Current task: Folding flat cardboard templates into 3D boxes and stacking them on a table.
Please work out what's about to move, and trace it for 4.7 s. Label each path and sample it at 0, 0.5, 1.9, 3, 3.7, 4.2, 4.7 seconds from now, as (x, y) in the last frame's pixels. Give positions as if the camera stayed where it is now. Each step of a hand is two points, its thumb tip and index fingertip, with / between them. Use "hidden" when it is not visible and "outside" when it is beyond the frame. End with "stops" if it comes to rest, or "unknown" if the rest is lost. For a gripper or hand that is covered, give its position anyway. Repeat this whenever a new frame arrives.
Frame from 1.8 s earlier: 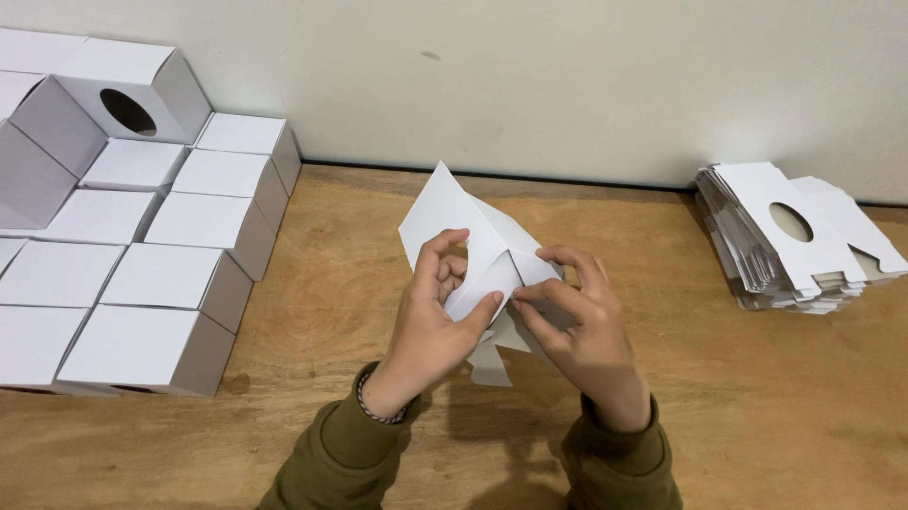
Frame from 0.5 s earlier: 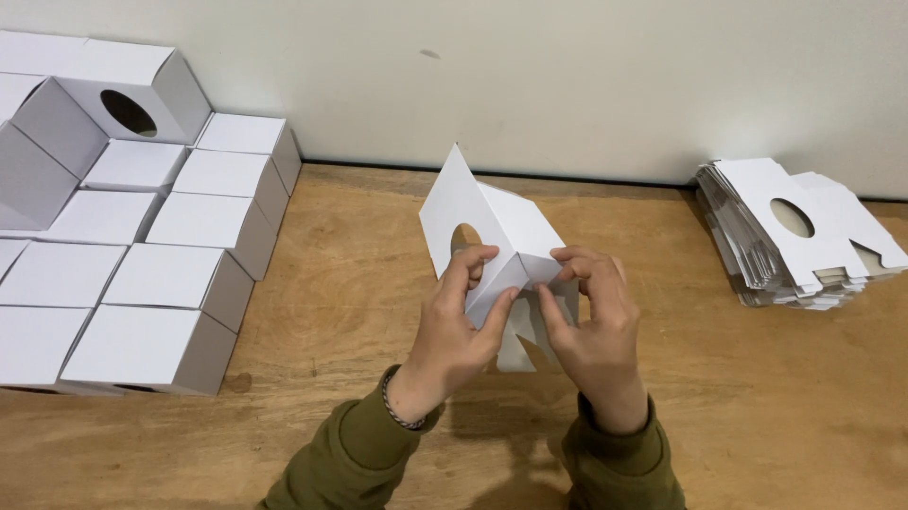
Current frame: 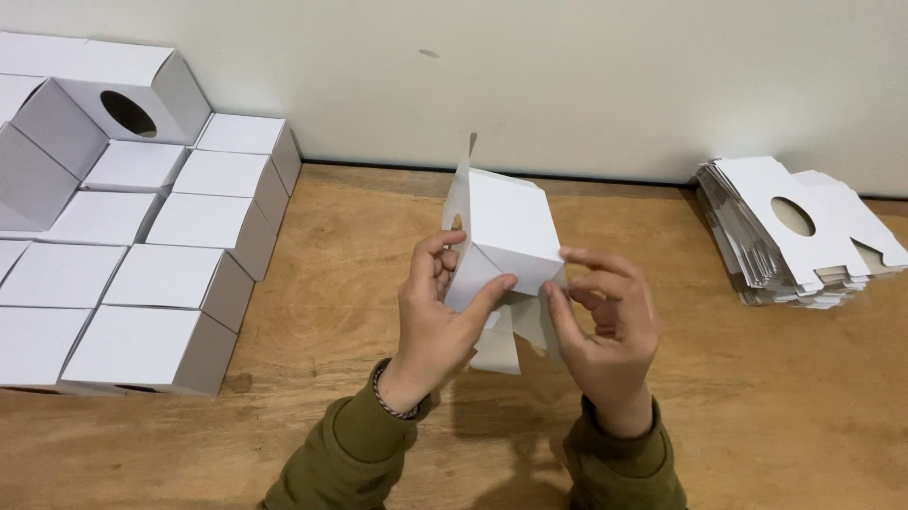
left hand: (511, 285)/(462, 236) (498, 298)/(474, 229) (494, 280)/(449, 241) (517, 308)/(487, 265) (503, 298)/(473, 262) (508, 310)/(475, 268) (495, 299)/(456, 256)
right hand: (550, 282)/(572, 280) (580, 275)/(591, 277) (550, 278)/(545, 256) (558, 288)/(568, 331) (525, 310)/(548, 343) (522, 309)/(551, 352) (520, 304)/(545, 341)

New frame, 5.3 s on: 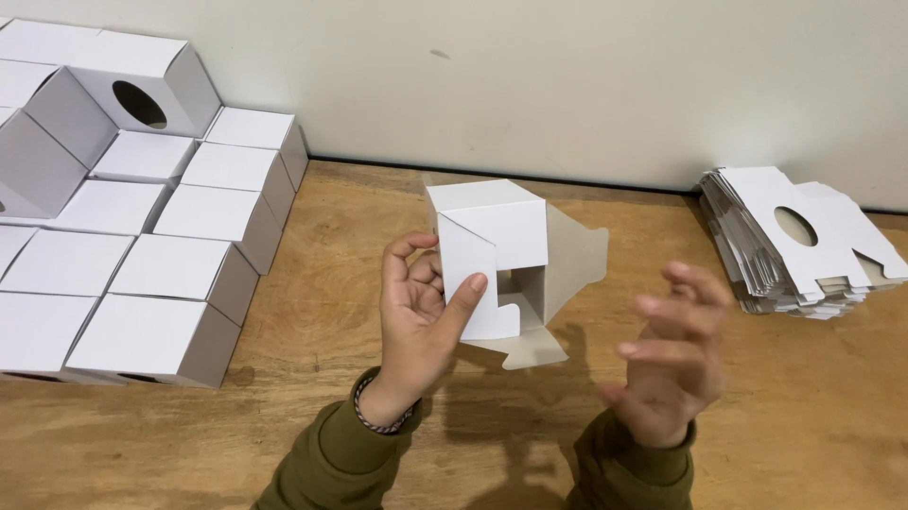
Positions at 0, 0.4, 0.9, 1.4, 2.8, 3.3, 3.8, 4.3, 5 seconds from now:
white cardboard box with oval window: (491, 261) (502, 263) (506, 256) (508, 256) (509, 264) (514, 271) (489, 255) (550, 295) (524, 323)
left hand: (478, 280)/(434, 240) (496, 303)/(445, 249) (508, 312)/(454, 259) (508, 309)/(457, 262) (505, 309)/(455, 257) (508, 305)/(458, 255) (483, 296)/(411, 254) (509, 375)/(470, 253) (489, 365)/(509, 284)
right hand: (607, 382)/(626, 355) (565, 331)/(565, 337) (539, 315)/(548, 311) (538, 303)/(548, 301) (556, 308)/(569, 298) (553, 310)/(573, 311) (549, 319)/(594, 237) (621, 311)/(654, 255) (633, 327)/(586, 319)

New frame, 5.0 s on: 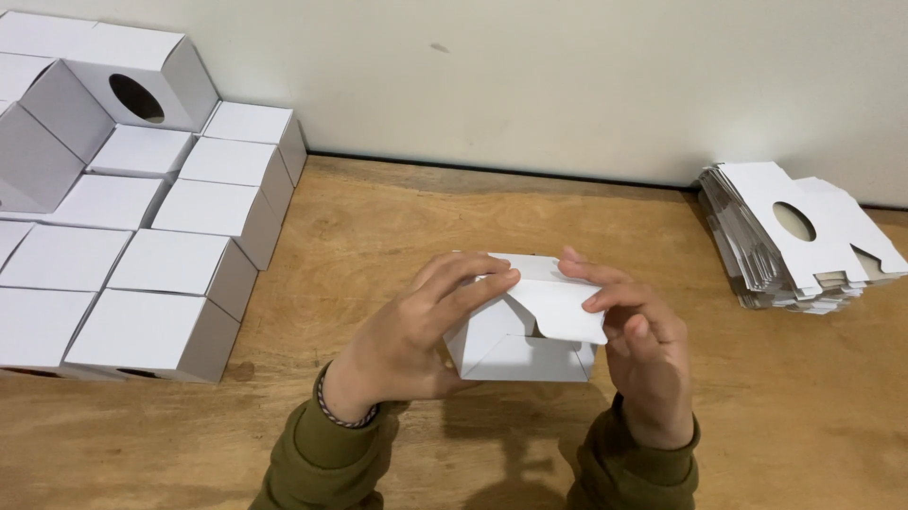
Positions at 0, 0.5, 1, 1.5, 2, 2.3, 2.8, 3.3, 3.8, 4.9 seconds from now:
white cardboard box with oval window: (525, 317) (524, 318) (534, 318) (536, 317) (540, 316) (539, 316) (540, 316) (543, 315) (545, 311) (549, 299)
left hand: (489, 360)/(510, 278) (484, 366)/(516, 284) (493, 362)/(539, 318) (497, 370)/(530, 322) (499, 370)/(527, 327) (498, 369)/(530, 307) (499, 372)/(525, 312) (502, 368)/(529, 312) (503, 362)/(520, 302) (507, 360)/(493, 287)
right hand: (635, 321)/(587, 313) (584, 340)/(586, 305) (573, 318)/(585, 288) (564, 321)/(579, 309) (578, 315)/(577, 311) (578, 311)/(580, 291) (573, 312)/(576, 297) (570, 315)/(588, 300) (583, 313)/(591, 276) (661, 306)/(594, 245)

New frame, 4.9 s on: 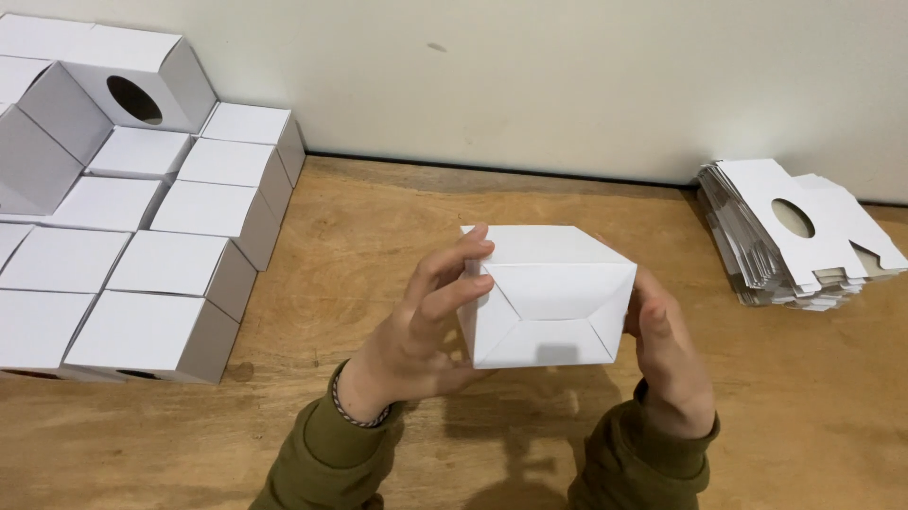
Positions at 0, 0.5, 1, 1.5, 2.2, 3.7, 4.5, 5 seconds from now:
white cardboard box with oval window: (546, 297) (571, 234) (551, 242) (574, 282) (572, 346) (561, 334) (542, 341) (542, 341)
left hand: (505, 359)/(489, 286) (538, 395)/(527, 261) (535, 347)/(481, 253) (514, 362)/(489, 260) (520, 462)/(510, 368) (508, 403)/(473, 284) (474, 389)/(496, 358) (474, 395)/(522, 336)
right hand: (658, 304)/(591, 243) (635, 346)/(660, 228) (560, 366)/(574, 317) (627, 360)/(671, 298) (660, 413)/(633, 347) (609, 397)/(637, 275) (566, 394)/(567, 360) (565, 396)/(566, 341)

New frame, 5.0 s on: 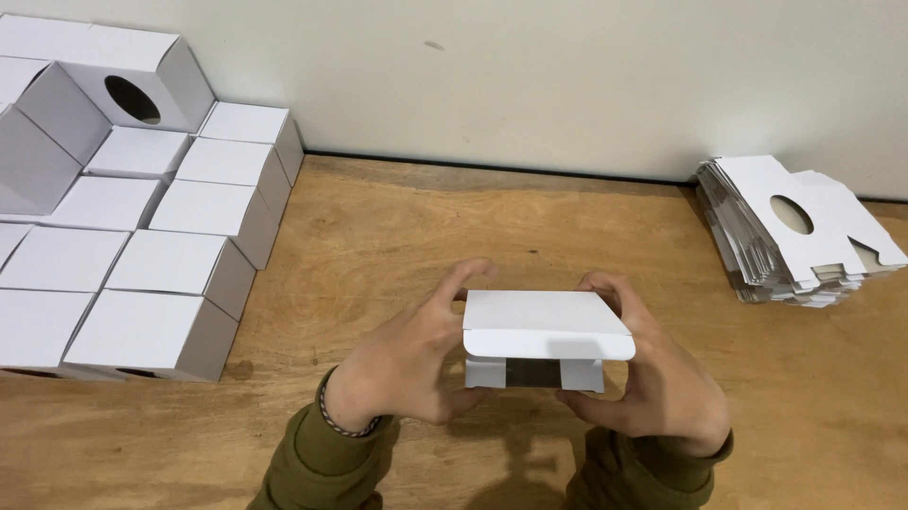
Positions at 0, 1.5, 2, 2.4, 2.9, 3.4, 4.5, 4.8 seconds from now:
white cardboard box with oval window: (539, 340) (542, 345) (555, 330) (562, 334) (549, 328) (535, 329) (530, 327) (527, 326)
left hand: (472, 395)/(519, 335) (473, 392)/(502, 357) (500, 387)/(475, 294) (508, 409)/(485, 246) (496, 386)/(483, 251) (486, 380)/(478, 253) (490, 384)/(480, 247) (489, 390)/(482, 252)
right hand: (562, 395)/(563, 340) (562, 411)/(561, 332) (577, 384)/(610, 272) (598, 385)/(699, 305) (655, 430)/(606, 300) (619, 358)/(594, 306) (597, 363)/(593, 311) (595, 372)/(583, 322)

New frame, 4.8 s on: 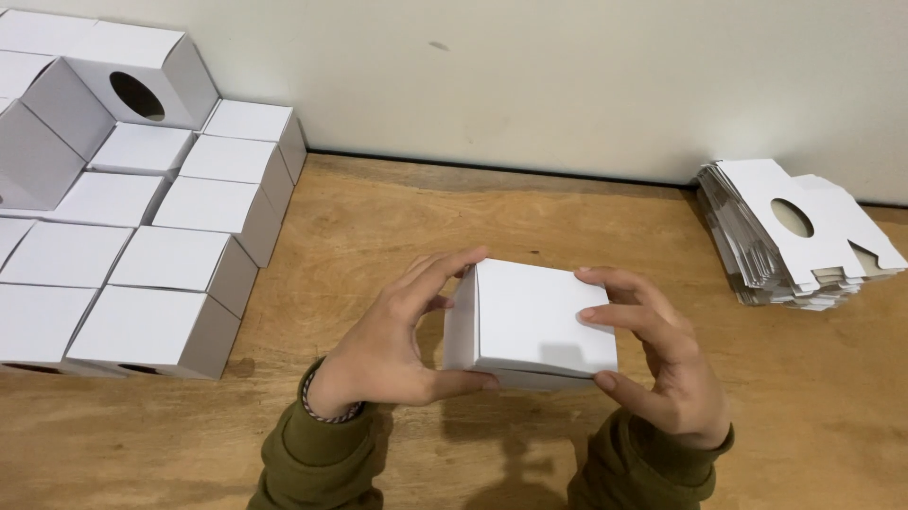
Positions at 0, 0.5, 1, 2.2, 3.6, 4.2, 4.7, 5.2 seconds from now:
white cardboard box with oval window: (532, 324) (523, 326) (515, 332) (563, 340) (563, 262) (518, 312) (546, 253) (288, 290)
left hand: (494, 387)/(488, 250) (507, 386)/(510, 267) (502, 392)/(514, 273) (510, 359)/(528, 308) (500, 288)/(491, 245) (465, 400)/(479, 232) (452, 335)/(439, 284) (197, 370)/(191, 331)
right hand: (599, 370)/(587, 320) (567, 372)/(552, 349) (538, 382)/(518, 378) (632, 351)/(620, 321) (547, 351)/(636, 265) (601, 316)/(659, 255) (604, 319)/(646, 269) (382, 367)/(384, 296)

